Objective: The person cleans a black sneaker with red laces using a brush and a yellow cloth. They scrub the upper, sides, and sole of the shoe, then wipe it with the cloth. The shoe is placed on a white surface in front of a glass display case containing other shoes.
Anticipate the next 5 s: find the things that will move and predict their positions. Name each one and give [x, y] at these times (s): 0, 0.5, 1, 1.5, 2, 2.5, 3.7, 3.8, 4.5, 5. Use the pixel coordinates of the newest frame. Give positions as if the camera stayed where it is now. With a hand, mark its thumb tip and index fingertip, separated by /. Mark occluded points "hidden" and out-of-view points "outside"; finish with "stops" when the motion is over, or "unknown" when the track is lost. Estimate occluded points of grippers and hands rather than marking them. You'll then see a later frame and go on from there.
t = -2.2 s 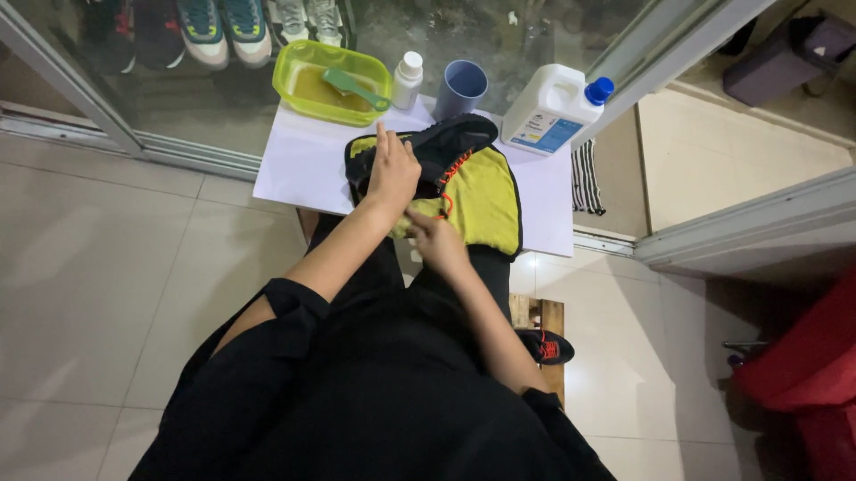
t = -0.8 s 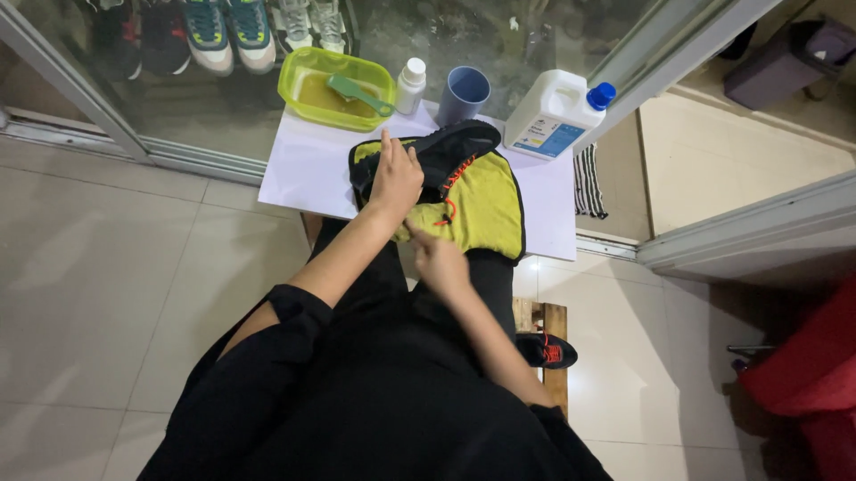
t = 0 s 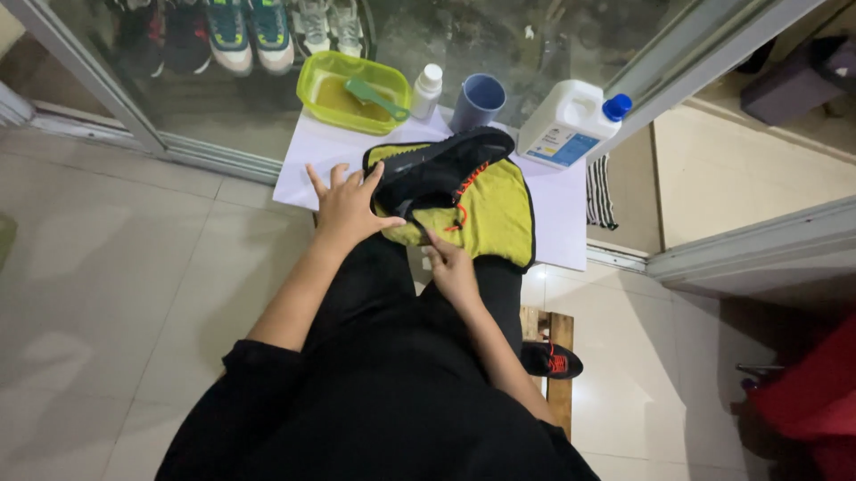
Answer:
black sneaker with red laces: [439, 170] [439, 170] [438, 172] [430, 159] [427, 178] [394, 218] [395, 211] [392, 202] [391, 169] [388, 171]
black long-handled brush: [421, 228] [420, 232] [444, 223] [468, 131] [500, 95] [402, 83] [417, 102] [441, 117] [463, 204] [459, 196]
left hand: [402, 221]/[382, 167] [402, 227]/[379, 167] [402, 225]/[372, 168] [390, 185]/[362, 147] [358, 134]/[357, 138] [410, 149]/[404, 139] [396, 249]/[349, 227] [389, 243]/[348, 218] [370, 181]/[356, 150] [366, 178]/[349, 154]
right hand: [424, 248]/[424, 230] [420, 250]/[416, 230] [447, 238]/[440, 222] [481, 158]/[472, 137] [515, 122]/[513, 95] [415, 96]/[412, 84] [433, 125]/[433, 116] [460, 144]/[457, 132] [467, 229]/[471, 215] [460, 218]/[461, 200]

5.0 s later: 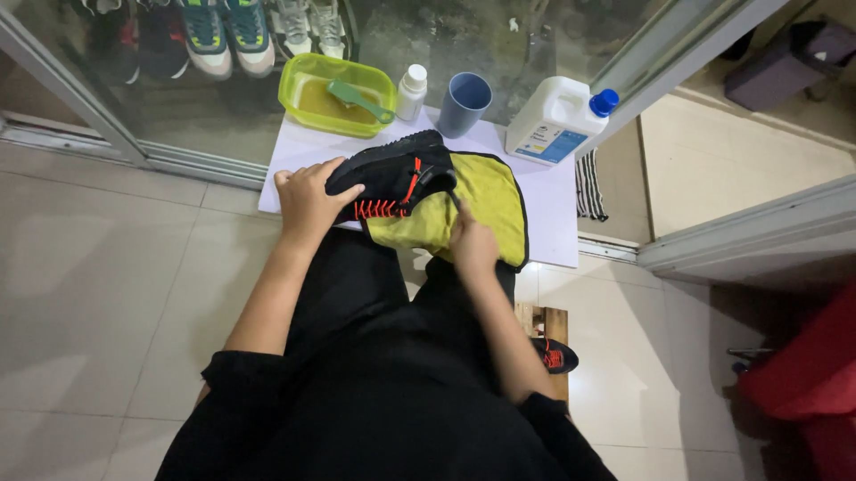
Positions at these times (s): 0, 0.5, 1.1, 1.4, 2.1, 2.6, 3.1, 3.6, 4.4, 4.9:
black long-handled brush: [455, 200] [425, 223] [430, 219] [419, 232] [465, 211] [455, 218] [424, 234] [429, 232] [460, 217] [459, 212]
left hand: [360, 186]/[342, 162] [361, 185]/[343, 163] [374, 186]/[356, 152] [366, 171]/[361, 152] [357, 171]/[362, 157] [360, 164]/[363, 161] [358, 177]/[369, 154] [357, 174]/[368, 152] [361, 191]/[366, 154] [360, 178]/[367, 153]
right hand: [456, 222]/[457, 204] [428, 247]/[426, 234] [438, 244]/[435, 224] [418, 242]/[417, 226] [466, 228]/[466, 207] [457, 245]/[458, 218] [426, 256]/[426, 237] [432, 246]/[429, 233] [459, 239]/[457, 218] [468, 248]/[463, 216]

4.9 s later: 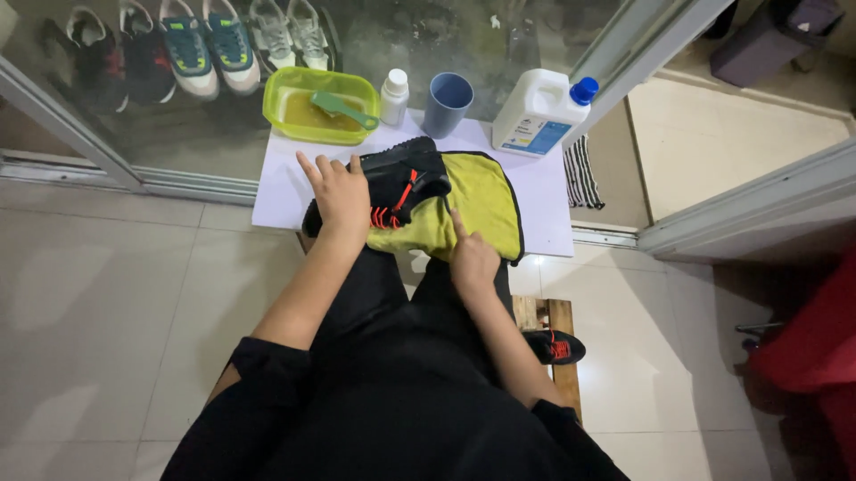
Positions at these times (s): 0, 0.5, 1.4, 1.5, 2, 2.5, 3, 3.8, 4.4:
black long-handled brush: [449, 210] [432, 217] [418, 231] [417, 235] [419, 227] [451, 211] [432, 226] [442, 210] [409, 235]
right hand: [462, 244]/[453, 213] [438, 236]/[434, 217] [425, 241]/[415, 237] [427, 244]/[417, 237] [428, 233]/[425, 228] [457, 219]/[452, 212] [435, 233]/[431, 228] [442, 215]/[441, 211] [413, 243]/[408, 235]

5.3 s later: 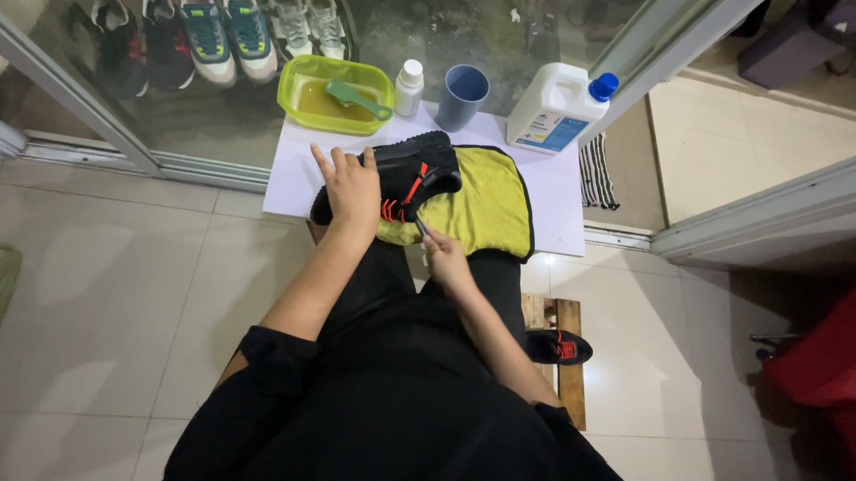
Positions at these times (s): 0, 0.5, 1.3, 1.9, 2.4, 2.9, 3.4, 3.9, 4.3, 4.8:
black sneaker with red laces: [389, 178] [389, 177] [389, 176] [387, 176] [385, 177] [385, 179] [394, 183] [395, 168] [396, 166] [412, 191]
black long-handled brush: [423, 228] [441, 220] [432, 220] [459, 199] [466, 193] [460, 184] [461, 193] [466, 188] [490, 182] [480, 122]
left hand: [368, 193]/[365, 154] [358, 178]/[367, 151] [364, 187]/[365, 152] [357, 179]/[366, 153] [359, 190]/[343, 158] [353, 166]/[345, 143] [373, 156]/[372, 138] [422, 176]/[399, 159] [421, 146]/[414, 144] [422, 163]/[420, 166]
right hand: [425, 238]/[420, 228] [450, 233]/[446, 223] [435, 232]/[428, 222] [463, 207]/[462, 203] [477, 200]/[473, 198] [474, 185]/[470, 184] [474, 203]/[474, 200] [472, 193]/[468, 189] [510, 191]/[508, 186] [504, 139]/[507, 133]

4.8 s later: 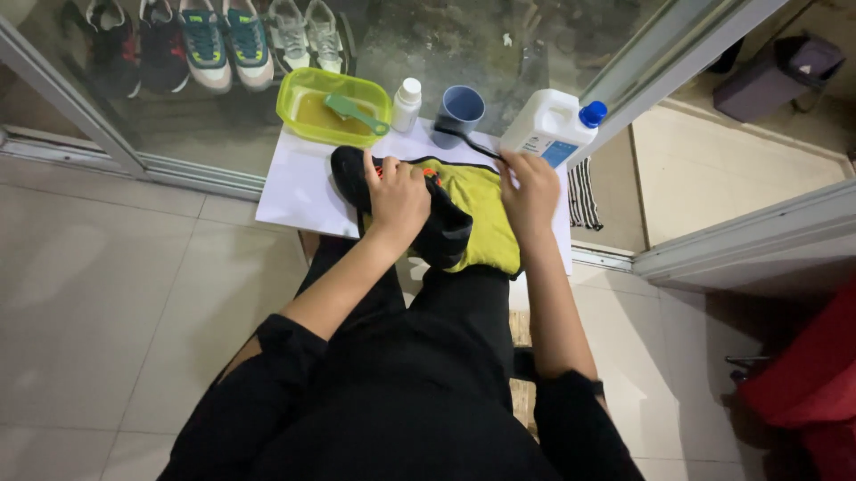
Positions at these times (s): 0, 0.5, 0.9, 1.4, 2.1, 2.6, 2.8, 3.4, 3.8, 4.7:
black long-handled brush: [473, 144] [342, 113] [352, 121] [411, 125] [423, 207] [416, 214] [433, 219] [446, 218] [451, 220] [463, 213]
left hand: [416, 181]/[414, 183] [410, 203]/[399, 196] [416, 198]/[406, 196] [426, 204]/[411, 190] [384, 192]/[391, 176] [377, 191]/[383, 168] [376, 192]/[381, 167] [379, 232]/[400, 162] [385, 231]/[395, 169] [390, 229]/[392, 173]
right hand: [496, 161]/[499, 155] [361, 115]/[365, 115] [371, 122]/[375, 124] [426, 146]/[427, 135] [423, 219]/[422, 213] [414, 223]/[414, 220] [435, 229]/[434, 228] [461, 226]/[456, 218] [460, 224]/[455, 218] [487, 219]/[478, 210]

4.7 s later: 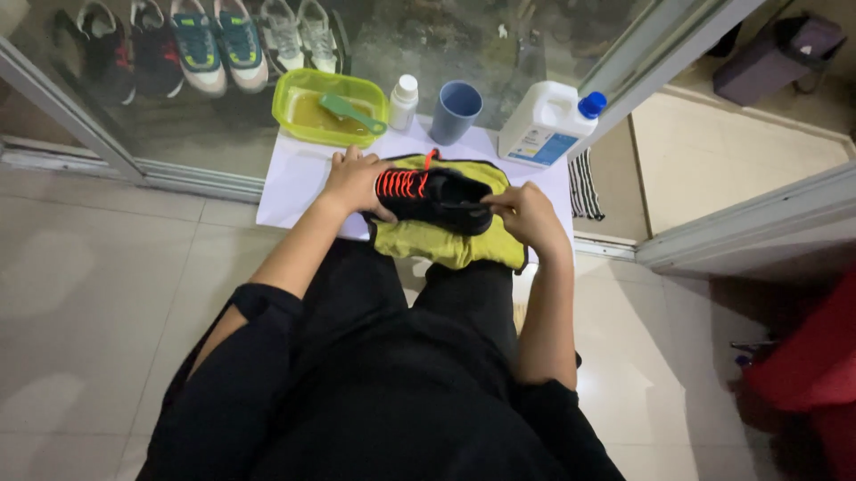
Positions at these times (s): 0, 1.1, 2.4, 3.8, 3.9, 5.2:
black long-handled brush: [467, 206] [446, 199] [444, 198] [451, 188] [465, 192] [449, 203]
right hand: [492, 211]/[482, 202] [446, 213]/[437, 206] [445, 213]/[435, 206] [455, 197]/[445, 191] [474, 195]/[463, 188] [452, 210]/[444, 201]

